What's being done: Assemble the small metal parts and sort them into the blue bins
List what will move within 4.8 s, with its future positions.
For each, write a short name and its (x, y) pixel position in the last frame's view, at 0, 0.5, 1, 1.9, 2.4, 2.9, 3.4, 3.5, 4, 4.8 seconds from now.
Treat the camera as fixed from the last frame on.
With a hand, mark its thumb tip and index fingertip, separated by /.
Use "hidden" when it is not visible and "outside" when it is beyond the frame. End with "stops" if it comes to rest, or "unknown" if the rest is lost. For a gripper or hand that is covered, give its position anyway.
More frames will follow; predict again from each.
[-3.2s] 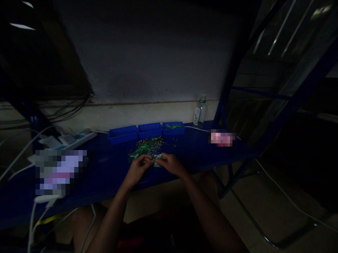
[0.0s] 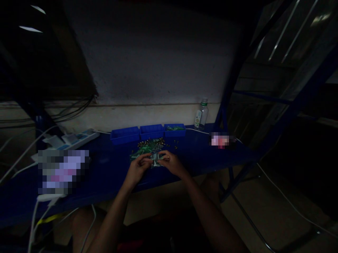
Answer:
small green circuit board: (155, 160) (168, 130) (168, 129) hidden hidden hidden hidden hidden hidden hidden
small green circuit board: hidden hidden hidden hidden (159, 144) (158, 162) stops
left hand: (153, 162)/(152, 155) (151, 160)/(152, 158) (152, 162)/(154, 162) (152, 164)/(155, 163) (153, 163)/(155, 160) (154, 164)/(156, 164) (154, 164)/(155, 164) (155, 164)/(156, 162) (157, 164)/(153, 167) (157, 164)/(157, 160)
right hand: (159, 162)/(159, 155) (169, 132)/(168, 130) (166, 131)/(168, 128) (158, 149)/(153, 147) (160, 143)/(160, 144) (165, 159)/(164, 161) (162, 163)/(164, 164) (161, 164)/(163, 164) (164, 161)/(166, 152) (163, 163)/(162, 158)

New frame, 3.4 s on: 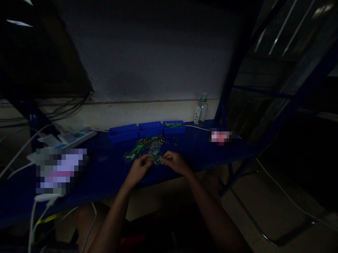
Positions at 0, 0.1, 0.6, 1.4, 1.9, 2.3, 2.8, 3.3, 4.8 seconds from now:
right hand: (162, 160)/(163, 161) (161, 162)/(162, 161) (164, 158)/(165, 149) (162, 161)/(161, 156) (162, 162)/(162, 161) stops

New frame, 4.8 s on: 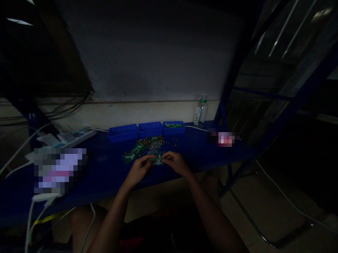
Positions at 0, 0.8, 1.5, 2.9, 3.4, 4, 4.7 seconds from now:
left hand: (153, 162)/(157, 158) (155, 161)/(154, 163) (157, 162)/(162, 161) (154, 160)/(155, 162) (153, 159)/(154, 156) (151, 160)/(154, 156) (152, 159)/(152, 163)
right hand: (163, 161)/(162, 159) (164, 159)/(165, 159) (163, 161)/(161, 158) (165, 158)/(164, 158) (165, 157)/(164, 152) (169, 156)/(162, 153) (165, 156)/(164, 160)

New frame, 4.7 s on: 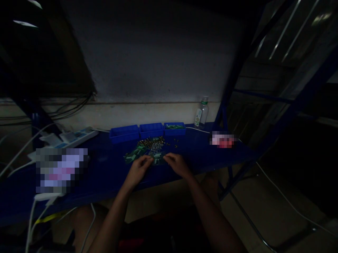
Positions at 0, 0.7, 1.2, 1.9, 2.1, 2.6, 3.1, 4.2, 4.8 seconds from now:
small green circuit board: (158, 159) (159, 160) (160, 156) (160, 156) (160, 156) (159, 157) (159, 160) (157, 159) (173, 119)
left hand: (153, 160)/(153, 164) (155, 160)/(154, 162) (156, 161)/(159, 158) (155, 162)/(153, 150) (155, 162)/(153, 150) (153, 161)/(156, 157) (154, 161)/(154, 165) (152, 159)/(152, 160) (153, 160)/(154, 158)
right hand: (166, 157)/(165, 161) (165, 157)/(167, 156) (163, 160)/(163, 161) (166, 158)/(167, 150) (166, 158)/(164, 153) (167, 157)/(163, 155) (166, 157)/(165, 159) (164, 158)/(165, 160) (177, 121)/(176, 118)

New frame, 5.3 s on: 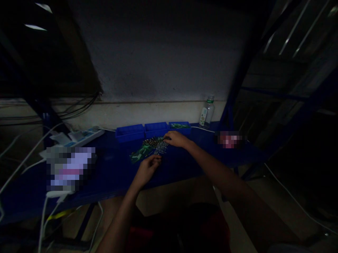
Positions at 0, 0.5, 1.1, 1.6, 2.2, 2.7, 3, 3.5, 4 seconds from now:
right hand: (165, 142)/(164, 139) (164, 136)/(163, 137) (168, 157)/(165, 157) (167, 156)/(164, 155) (165, 161)/(163, 161) (165, 161)/(163, 158) (166, 159)/(164, 158) stops

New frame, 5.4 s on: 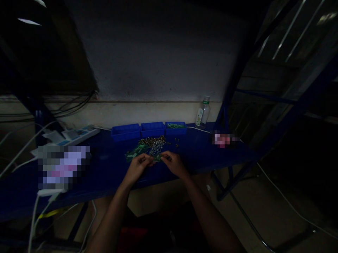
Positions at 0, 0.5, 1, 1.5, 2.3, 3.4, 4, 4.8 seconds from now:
left hand: (153, 158)/(152, 162) (154, 158)/(153, 161) (153, 158)/(150, 153) (153, 158)/(154, 155) (155, 159)/(155, 161) (153, 157)/(153, 151) stops

